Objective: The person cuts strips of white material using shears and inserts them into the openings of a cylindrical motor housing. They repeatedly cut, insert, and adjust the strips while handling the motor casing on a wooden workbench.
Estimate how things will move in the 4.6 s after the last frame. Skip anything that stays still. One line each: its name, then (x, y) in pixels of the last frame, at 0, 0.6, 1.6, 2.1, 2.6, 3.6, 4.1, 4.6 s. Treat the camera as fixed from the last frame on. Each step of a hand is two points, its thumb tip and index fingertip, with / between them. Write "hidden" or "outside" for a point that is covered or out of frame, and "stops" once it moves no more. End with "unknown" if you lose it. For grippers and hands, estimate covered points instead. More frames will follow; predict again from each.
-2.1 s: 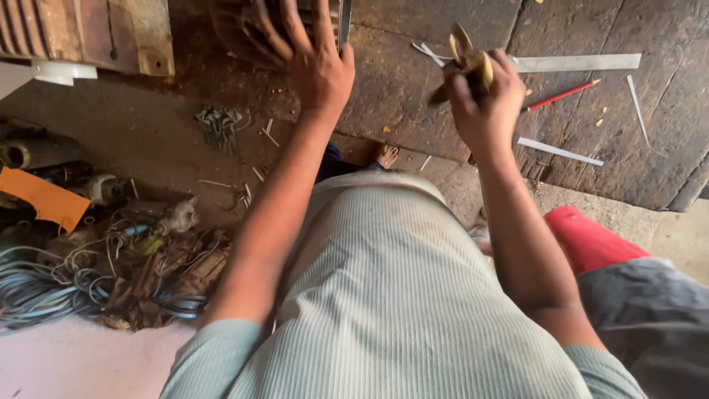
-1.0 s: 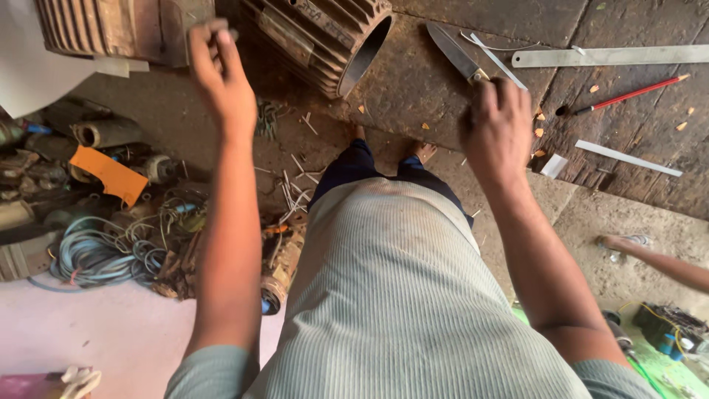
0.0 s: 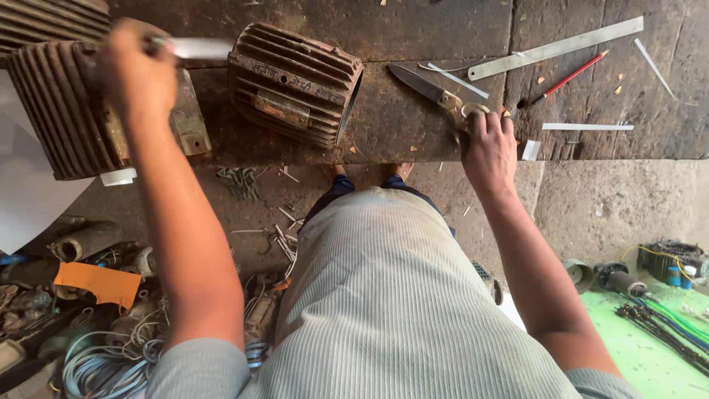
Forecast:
brass-handled shears: (448, 100) (498, 68) (483, 152) (475, 147) (462, 123) (482, 119) stops
wide white insulation strip: (199, 49) (408, 108) (410, 89) (428, 95) (414, 114) (423, 159) (421, 163) (415, 190)
left hand: (173, 41)/(166, 35) (359, 109)/(356, 102) (446, 93)/(440, 77) (473, 90)/(462, 79) (455, 109)/(445, 101) (419, 162)/(418, 149) (415, 173)/(417, 159) (421, 174)/(419, 161)
right hand: (461, 134)/(472, 119) (477, 131)/(465, 117) (491, 212)/(459, 183) (459, 209)/(456, 187) (458, 156)/(474, 155) (430, 171)/(429, 158) (425, 169)/(431, 164) (428, 181)/(433, 171)

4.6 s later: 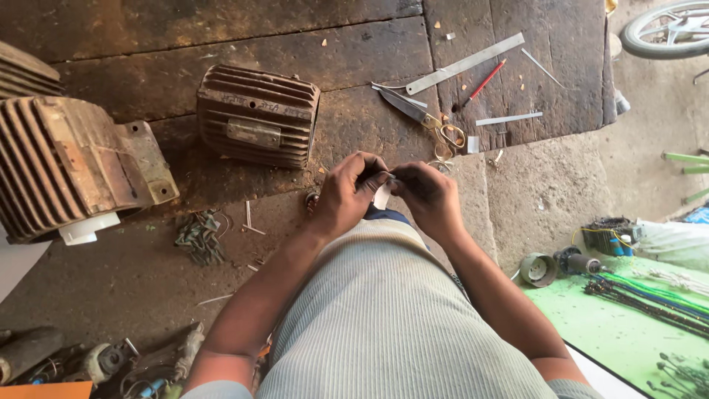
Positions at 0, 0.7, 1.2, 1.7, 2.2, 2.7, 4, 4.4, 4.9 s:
brass-handled shears: (430, 120) (430, 123) (412, 111) (403, 101) (387, 107) (410, 109) stops
small finned cylindrical motor housing: (258, 116) (258, 116) (258, 116) (258, 116) (258, 116) (258, 116) (258, 116) (258, 116) (270, 127)
wide white insulation strip: (383, 193) (340, 127) (358, 113) (359, 110) (351, 110) (349, 146) (297, 145) (314, 148) hidden
left hand: (385, 177)/(381, 166) (375, 122)/(375, 124) (373, 143)/(382, 122) (376, 141)/(382, 124) (377, 137)/(380, 125) (340, 141)/(341, 134) (283, 224)/(276, 220) (252, 196)/(213, 182) (287, 181)/(210, 160)
right hand: (392, 182)/(395, 173) (438, 143)/(425, 134) (405, 118)/(413, 98) (391, 108)/(396, 101) (387, 111)/(391, 99) (352, 158)/(351, 132) (296, 155)/(294, 134) (298, 151)/(295, 135) (341, 127)/(331, 128)

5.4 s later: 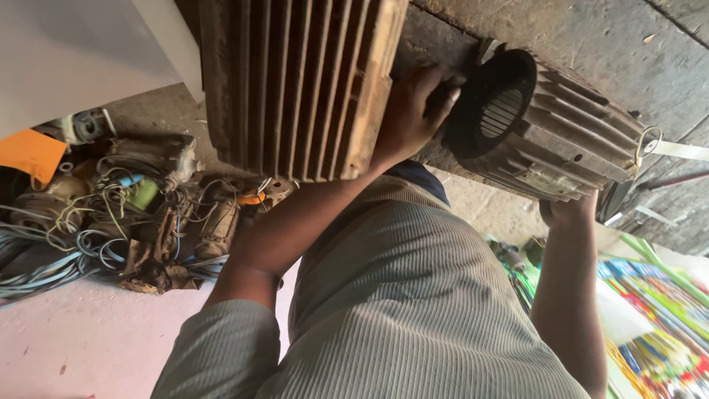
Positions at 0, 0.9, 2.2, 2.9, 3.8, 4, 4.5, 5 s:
brass-handled shears: (642, 150) (642, 150) (642, 150) (642, 150) (642, 150) (642, 150) (642, 150) (619, 160)
small finned cylindrical motor housing: (545, 127) (542, 127) (467, 114) (496, 102) (509, 112) (511, 114) (518, 113) (506, 112)
left hand: (459, 94)/(457, 78) (452, 118)/(462, 98) (354, 70)/(333, 17) (381, 43)/(378, 9) (440, 86)/(451, 58) (444, 88)/(459, 63) (422, 60)/(428, 44) (384, 75)/(375, 59)
right hand: (569, 157)/(564, 142) (531, 160)/(532, 146) (470, 127)/(477, 95) (496, 119)/(506, 91) (495, 122)/(491, 106) (500, 123)/(498, 104) (567, 115)/(560, 93) (597, 166)/(624, 155)

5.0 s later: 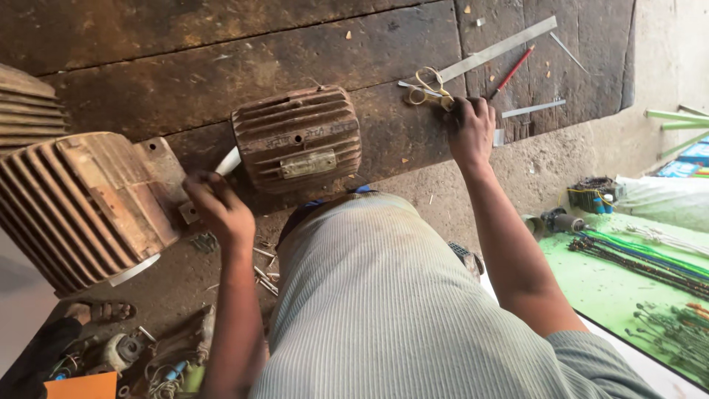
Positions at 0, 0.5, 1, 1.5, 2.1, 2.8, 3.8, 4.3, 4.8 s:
brass-handled shears: (445, 100) (441, 103) (459, 81) (490, 75) (508, 98) (495, 65) (510, 54) stops
small finned cylindrical motor housing: (297, 140) (297, 140) (292, 141) (314, 134) outside outside stops
wide white insulation strip: (228, 163) (212, 173) hidden hidden hidden hidden (101, 297) (179, 258) (250, 223)
large white sheet: (20, 294) (20, 294) (20, 294) (20, 294) (20, 294) (20, 294) (20, 294) (183, 202) (304, 133)
steel ruler: (496, 50) (496, 50) (507, 44) (534, 46) (534, 46) (533, 37) stops
red pencil: (513, 70) (513, 70) (513, 70) (490, 97) (509, 114) hidden (510, 83) stops
left hand: (213, 177)/(204, 172) (177, 153)/(188, 143) (213, 139)/(217, 104) (232, 133)/(252, 113) outside (380, 102)/(380, 108) (22, 281)/(6, 287) outside unknown
right hand: (448, 113)/(456, 92) (441, 120)/(453, 97) (455, 96)/(463, 65) (493, 85)/(490, 67) (501, 104)/(499, 77) (491, 74)/(495, 54) (554, 25)/outside (479, 84)/(497, 64) (449, 128)/(457, 104)

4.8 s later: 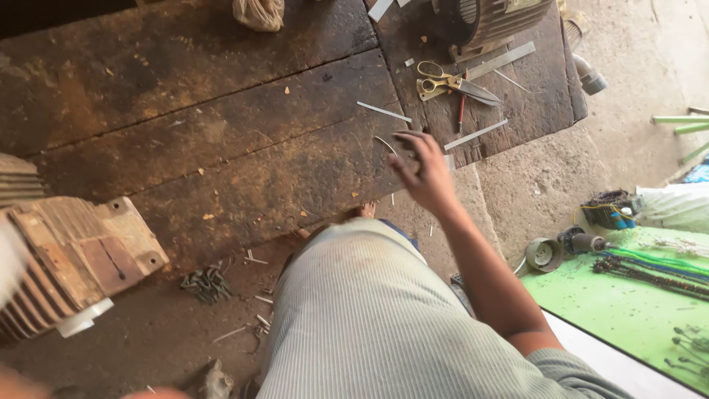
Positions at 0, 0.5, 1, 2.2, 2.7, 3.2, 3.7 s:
wide white insulation strip: (219, 270) (280, 232) hidden (222, 257) (233, 259) (305, 198) (296, 165)
large white sheet: (272, 164) (339, 127) (322, 173) (295, 178) (291, 183) (292, 157) (300, 161)
right hand: (391, 160)/(398, 137) (396, 206)/(394, 200) (348, 210)/(332, 176) (326, 210)/(323, 179) (346, 227)/(346, 201) (400, 196)/(408, 176) (447, 95)/(456, 72)

